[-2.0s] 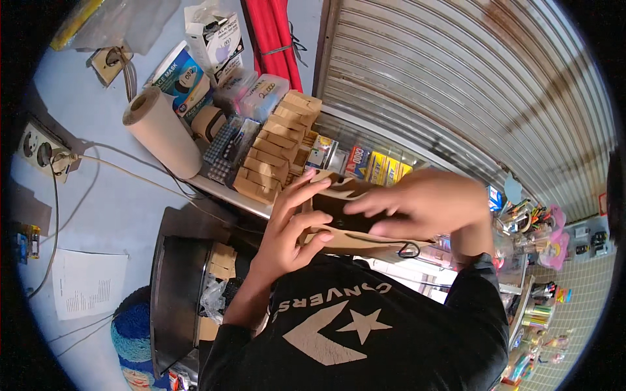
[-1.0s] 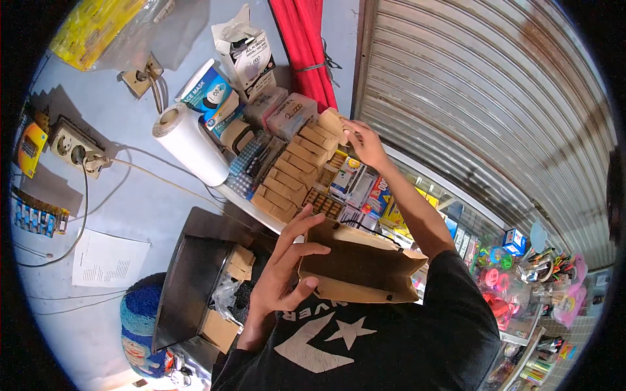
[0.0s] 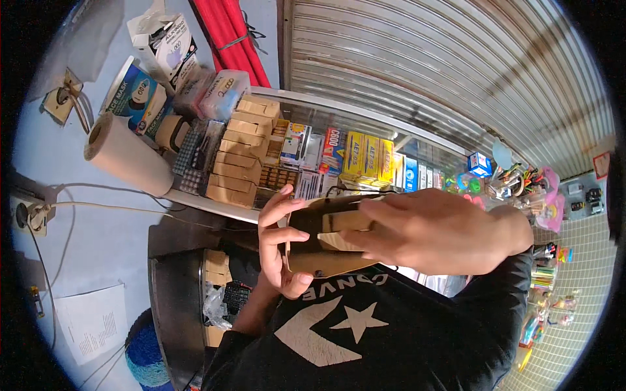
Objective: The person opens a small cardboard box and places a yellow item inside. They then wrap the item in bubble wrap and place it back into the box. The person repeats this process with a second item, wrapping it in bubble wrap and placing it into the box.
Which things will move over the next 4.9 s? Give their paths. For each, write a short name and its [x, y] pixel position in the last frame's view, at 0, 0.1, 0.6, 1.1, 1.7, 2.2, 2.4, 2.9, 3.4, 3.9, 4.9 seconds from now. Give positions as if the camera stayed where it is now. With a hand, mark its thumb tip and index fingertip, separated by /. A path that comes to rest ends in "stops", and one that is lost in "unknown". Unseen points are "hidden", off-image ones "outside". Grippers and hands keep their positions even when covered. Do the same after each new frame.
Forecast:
brown paper bag: [337, 238] [334, 240] [346, 240] [346, 237] [362, 227] [360, 224] [360, 221] [361, 220] [347, 222] [352, 228] [354, 223]
small closed cardboard box: [344, 231] [334, 233] hidden hidden [359, 226] [359, 226] [359, 226] [359, 226] hidden hidden hidden
small closed cardboard box: [259, 107] [259, 107] [259, 107] [259, 107] [259, 107] [257, 111] [261, 107] [319, 86] [385, 209] [342, 219] [347, 225]
left hand: [311, 277]/[300, 231] [318, 277]/[306, 231] [325, 277]/[312, 239] [326, 271]/[314, 232] [323, 265]/[315, 229] [321, 268]/[313, 224] [319, 262]/[309, 218] [326, 253]/[310, 210] [321, 262]/[310, 201] [323, 267]/[316, 211] [322, 270]/[316, 213]
right hand: [392, 254]/[364, 235] [372, 250]/[352, 237] [370, 234]/[367, 232] [344, 248]/[346, 242] [294, 92]/[283, 76] [277, 134]/[267, 108] [278, 129]/[272, 101] [340, 116]/[332, 74] [436, 239]/[404, 196] [383, 228]/[356, 217] [376, 233]/[354, 223]

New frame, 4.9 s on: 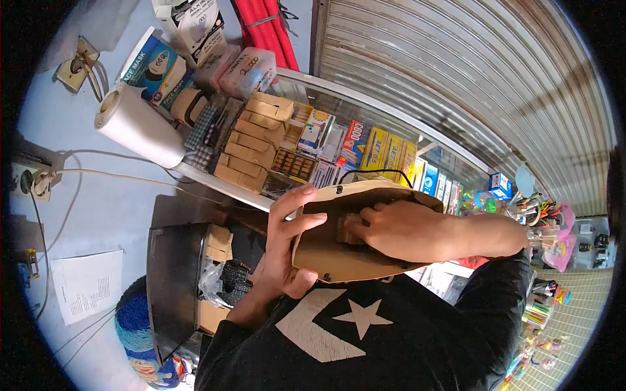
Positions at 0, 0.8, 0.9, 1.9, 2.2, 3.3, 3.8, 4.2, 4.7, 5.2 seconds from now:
brown paper bag: [357, 233] [367, 239] [366, 240] [363, 244] [358, 250] [354, 253] [363, 240] [364, 239] [364, 241] [358, 242]
small closed cardboard box: [352, 229] [373, 230] stops
small closed cardboard box: [270, 107] [272, 108] [270, 109] [402, 168] [371, 229] [313, 236] [316, 231] stops
small closed cardboard box: [260, 127] [260, 127] [260, 127] [260, 127] [260, 127] [260, 127] [260, 128] [263, 123] [336, 93] [374, 229]
left hand: [315, 277]/[319, 215] [315, 288]/[319, 237] [315, 288]/[318, 237] [316, 279]/[310, 224] [313, 281]/[305, 216] [320, 276]/[310, 219] [318, 278]/[311, 225] [317, 279]/[309, 227] [323, 281]/[309, 221] [316, 278]/[308, 204]
right hand: [381, 242]/[361, 227] [286, 136]/[273, 106] [286, 136]/[273, 107] [453, 182]/[433, 97] [417, 258]/[390, 197] [347, 254]/[341, 244] [279, 154]/[257, 115] [276, 141]/[264, 115] [372, 112]/[356, 69] [416, 254]/[396, 227]

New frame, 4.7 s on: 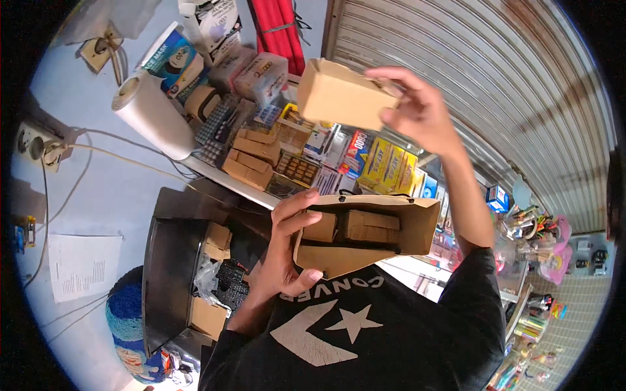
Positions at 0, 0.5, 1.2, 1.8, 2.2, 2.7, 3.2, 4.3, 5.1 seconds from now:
brown paper bag: [364, 235] [357, 216] [363, 219] [369, 231] [392, 234] [442, 253] [455, 276] [445, 378] [488, 366]
small closed cardboard box: [347, 96] [376, 229] [328, 225] [548, 268] stops
left hand: [323, 272]/[313, 213] [317, 267]/[314, 196] [318, 262]/[311, 193] [315, 273]/[309, 203] [316, 248]/[315, 220] [327, 205]/[315, 165] [365, 214]/[359, 153] [389, 329]/[400, 309] [425, 330]/[432, 309]
right hand: [379, 116]/[366, 76] [414, 250]/[395, 219] [367, 240]/[349, 210] [407, 221]/[391, 189] [400, 179]/[388, 159] [343, 283]/[350, 186] [506, 342]/[550, 283] [449, 380]/[460, 371] [491, 372]/[499, 366]

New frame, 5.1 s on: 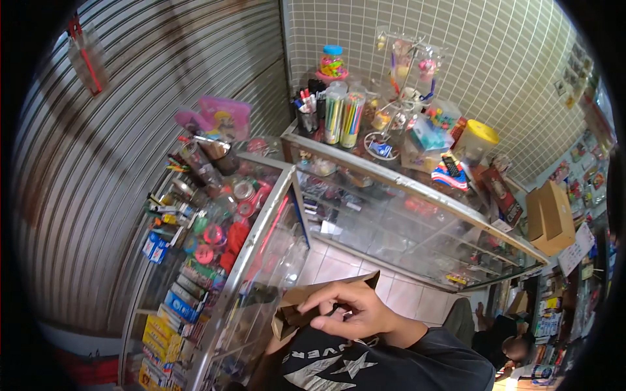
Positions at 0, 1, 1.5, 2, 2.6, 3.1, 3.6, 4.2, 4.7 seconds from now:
brown paper bag: [318, 301] [214, 161] [218, 174] [218, 169] [220, 168] [221, 159] stops
left hand: [308, 320]/[292, 300] [246, 224]/[220, 215] [242, 227]/[220, 225] [238, 221]/[219, 221] [240, 219]/[221, 221] [258, 241]/[235, 240] [278, 268]/[257, 263] [279, 331]/[264, 337] [299, 378]/[297, 384]
right hand: [311, 320]/[301, 303] [203, 120]/[198, 105] [264, 183]/[261, 167] [262, 176]/[259, 165] [268, 174]/[261, 162] [271, 169]/[268, 163] [262, 258]/[258, 261] [242, 330]/[239, 331] [272, 381]/[270, 380]

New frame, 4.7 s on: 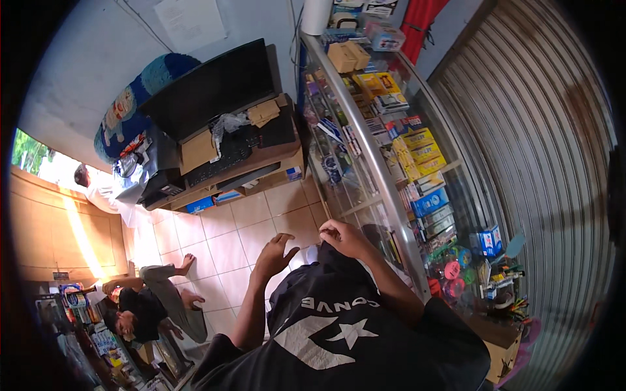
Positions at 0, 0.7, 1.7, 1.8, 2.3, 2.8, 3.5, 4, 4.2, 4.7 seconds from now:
small foldable cardboard box: [263, 112] [263, 112] [263, 112] [263, 112] [263, 118] [265, 122] [259, 120] [271, 101] [280, 87] [326, 61]
left hand: [299, 249]/[293, 237] [274, 186]/[272, 186] [241, 140]/[233, 135] [242, 139]/[235, 134] [267, 137]/[250, 138] [263, 136]/[250, 140] [251, 142]/[257, 143] [255, 116]/[252, 126] [262, 101]/[259, 109] [313, 96]/[319, 75]
right hand: [322, 235]/[322, 231] [297, 146]/[297, 145] [294, 121]/[296, 122] [291, 124]/[292, 125] [295, 142]/[296, 141] [304, 151]/[305, 152] [284, 134]/[291, 136] [288, 122]/[294, 123] [298, 112]/[302, 113] [326, 90]/[329, 79]

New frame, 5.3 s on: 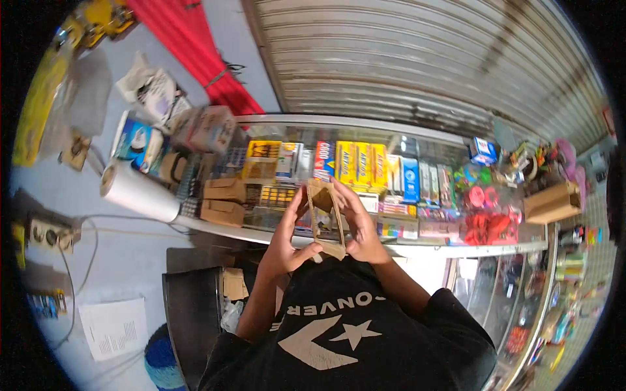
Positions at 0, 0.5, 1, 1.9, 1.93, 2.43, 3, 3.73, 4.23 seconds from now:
small foldable cardboard box: [326, 217] [358, 205] [363, 209] [358, 209] [358, 209] [356, 210] [357, 210] [365, 211] [354, 203]
left hand: [326, 248]/[301, 189] [350, 245]/[349, 195] [359, 231]/[360, 198] [352, 204]/[346, 194] [352, 201]/[346, 192] [340, 193]/[343, 188] [352, 195]/[348, 179] [350, 205]/[347, 182] [336, 221]/[326, 191]
right hand: [347, 249]/[335, 179] [365, 229]/[363, 188] [370, 233]/[374, 209] [360, 235]/[363, 216] [360, 235]/[363, 216] [359, 231]/[362, 211] [355, 236]/[362, 211] [387, 207]/[380, 196] [376, 204]/[372, 186]

